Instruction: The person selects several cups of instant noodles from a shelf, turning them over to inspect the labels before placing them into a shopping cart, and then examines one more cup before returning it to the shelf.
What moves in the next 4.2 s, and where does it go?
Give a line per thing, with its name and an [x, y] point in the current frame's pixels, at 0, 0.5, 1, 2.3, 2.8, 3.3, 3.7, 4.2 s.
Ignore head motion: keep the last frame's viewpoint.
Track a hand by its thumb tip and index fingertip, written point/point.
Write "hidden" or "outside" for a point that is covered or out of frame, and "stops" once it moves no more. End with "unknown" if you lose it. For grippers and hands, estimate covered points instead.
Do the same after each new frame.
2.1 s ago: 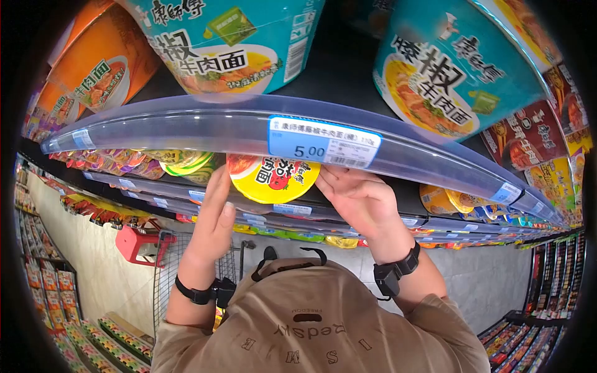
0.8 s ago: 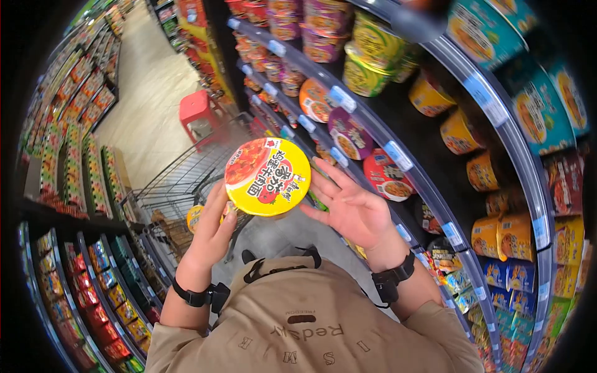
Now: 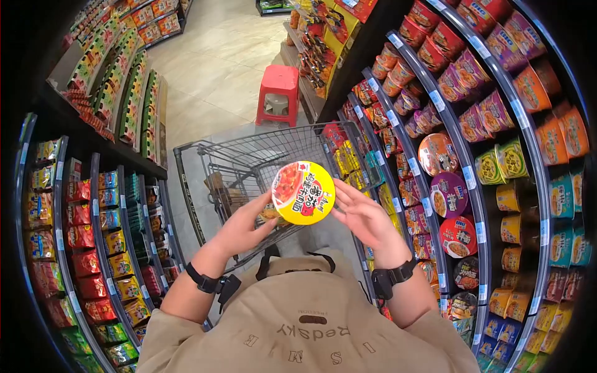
yellow tomato-egg noodle cup: [303, 193] [309, 182] [310, 191] stops
golden braised-beef noodle cup: [269, 214] [269, 214] [269, 214] [269, 214] [270, 206] [270, 182] [300, 200] [389, 222]
left hand: [275, 223]/[275, 191] [294, 193]/[291, 171] [301, 196]/[295, 185] [256, 196]/[250, 189] [260, 207]/[256, 198] [247, 189]/[244, 164] [281, 201]/[293, 164] [388, 227]/[388, 187]
right hand: [349, 205]/[332, 180] [336, 180]/[326, 173] [327, 183]/[321, 181] [299, 205]/[291, 207] [285, 211]/[279, 212] [298, 180]/[289, 181] [353, 205]/[345, 207] [431, 244]/[421, 229]

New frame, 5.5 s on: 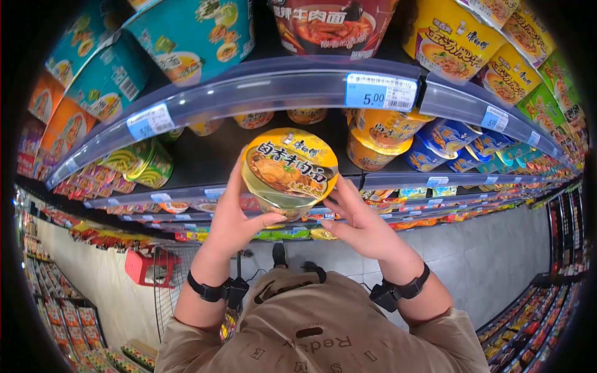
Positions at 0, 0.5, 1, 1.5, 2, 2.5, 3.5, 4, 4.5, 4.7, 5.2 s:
yellow tomato-egg noodle cup: [197, 312] [197, 312] [197, 312] [197, 312] [197, 312] [197, 312] [197, 312] [199, 313] [182, 323] [175, 328] [175, 328]
golden braised-beef noodle cup: [289, 172] [306, 150] [310, 155] [301, 133] stops
left hand: [286, 219]/[252, 156] [301, 174]/[279, 124] [307, 172]/[291, 135] [279, 179]/[259, 142] [156, 267]/[164, 270] [144, 335]/[152, 336] [183, 347]/[181, 343] [200, 325]/[198, 323] [179, 336]/[178, 333] [174, 344]/[171, 339] [170, 338]/[163, 333]
right hand: [325, 224]/[331, 165] [333, 186]/[347, 133] [337, 180]/[346, 134] [358, 195]/[353, 158] [305, 211]/[297, 214] [197, 266]/[193, 271] [186, 311]/[188, 307] [197, 310]/[202, 300] [182, 317]/[185, 311] [177, 320]/[176, 312] [172, 325]/[178, 316]

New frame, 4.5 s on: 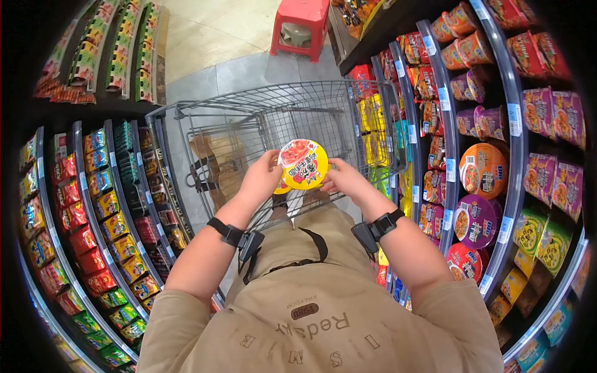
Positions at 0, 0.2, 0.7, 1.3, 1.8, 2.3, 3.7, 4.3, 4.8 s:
yellow tomato-egg noodle cup: [303, 164] [301, 165] [340, 211] [416, 281] [438, 334] [443, 343] [506, 298] [498, 299] [503, 296]
left hand: [279, 166]/[276, 153] [268, 173]/[269, 154] [317, 210]/[313, 181] [402, 290]/[432, 273] [418, 340]/[440, 344] [434, 358]/[456, 342] [496, 309]/[522, 298] [489, 310]/[514, 306] [485, 309]/[512, 301]
right hand: [325, 175]/[324, 163] [326, 178]/[327, 158] [356, 222]/[359, 212] [419, 297]/[419, 285] [435, 352]/[441, 341] [439, 361]/[447, 347] [484, 327]/[501, 323] [465, 341]/[487, 331] [438, 364]/[458, 357]

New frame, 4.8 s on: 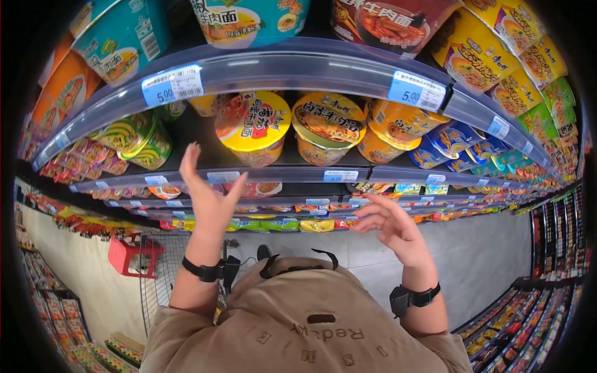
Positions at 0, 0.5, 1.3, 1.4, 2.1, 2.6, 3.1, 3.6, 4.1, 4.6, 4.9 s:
yellow tomato-egg noodle cup: [196, 299] [196, 299] [196, 299] [196, 299] [196, 299] [196, 299] [195, 299] [196, 298] [159, 324] [156, 359] [170, 361]
left hand: [243, 176]/[193, 147] [178, 293]/[154, 287] outside outside outside [163, 338]/[168, 341] [190, 309]/[187, 309] [191, 312]/[183, 307] [164, 348]/[143, 332] outside/[138, 368] outside/[149, 361]
right hand: [379, 240]/[369, 196] [337, 248]/[338, 255] [201, 318]/[220, 322] [182, 325]/[202, 330] [149, 323]/[157, 329] [161, 282]/[167, 290] [184, 295]/[192, 289] [194, 293]/[198, 285] [155, 312]/[155, 307] [145, 345]/[149, 347] [159, 344]/[163, 345]

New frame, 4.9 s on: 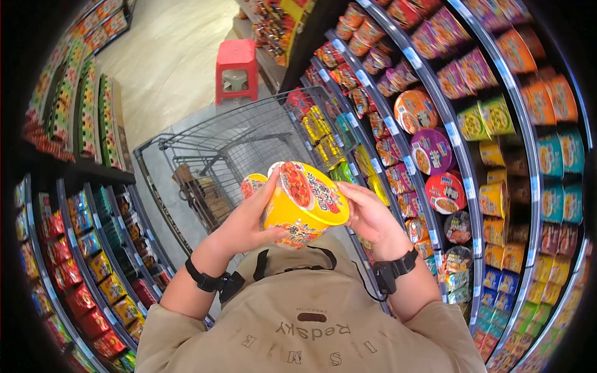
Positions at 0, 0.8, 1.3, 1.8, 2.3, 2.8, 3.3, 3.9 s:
yellow tomato-egg noodle cup: [303, 203] [480, 212] [501, 196] [508, 166] [505, 169] [507, 169] stops
left hand: [287, 234]/[277, 168] [470, 216]/[468, 174] [487, 195]/[482, 164] [478, 170]/[484, 145] [479, 172]/[484, 149] [478, 170]/[484, 147] [473, 174]/[480, 152] [398, 159]/[391, 145]
right hand: [343, 183]/[326, 185] [467, 239]/[460, 219] [482, 226]/[485, 202] [492, 201]/[497, 181] [486, 194]/[492, 182] [486, 191]/[492, 179] [483, 206]/[489, 186] [460, 211]/[451, 195]

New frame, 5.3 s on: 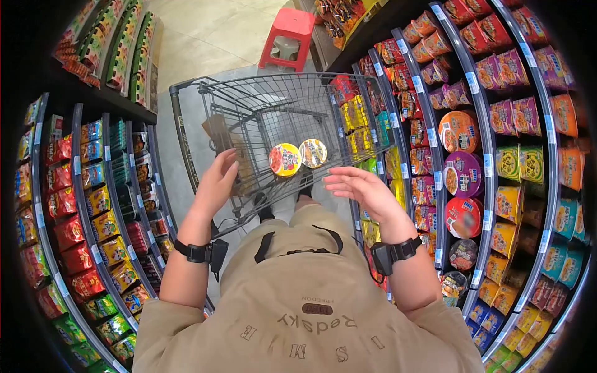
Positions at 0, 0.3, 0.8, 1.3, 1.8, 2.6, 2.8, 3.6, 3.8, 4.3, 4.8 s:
yellow tomato-egg noodle cup: [285, 159] [285, 159] [285, 159] [287, 159] [286, 166] [299, 165] [316, 169] [486, 222] [512, 233] [527, 231] [531, 217]
left hand: [235, 165]/[234, 151] [253, 160]/[247, 149] [275, 153]/[269, 148] [280, 149]/[268, 152] [278, 153]/[265, 150] [284, 198]/[275, 134] [309, 204]/[294, 127] [482, 233]/[492, 186] [507, 248]/[519, 212] [507, 246]/[529, 213] [520, 226]/[533, 201]
right hand: [345, 177]/[332, 172] [337, 163]/[326, 161] [313, 152]/[310, 154] [296, 158]/[295, 157] [295, 163]/[297, 165] [334, 157]/[322, 161] [352, 168]/[339, 172] [489, 250]/[484, 223] [503, 263]/[506, 238] [519, 266]/[525, 246] [530, 246]/[532, 233]

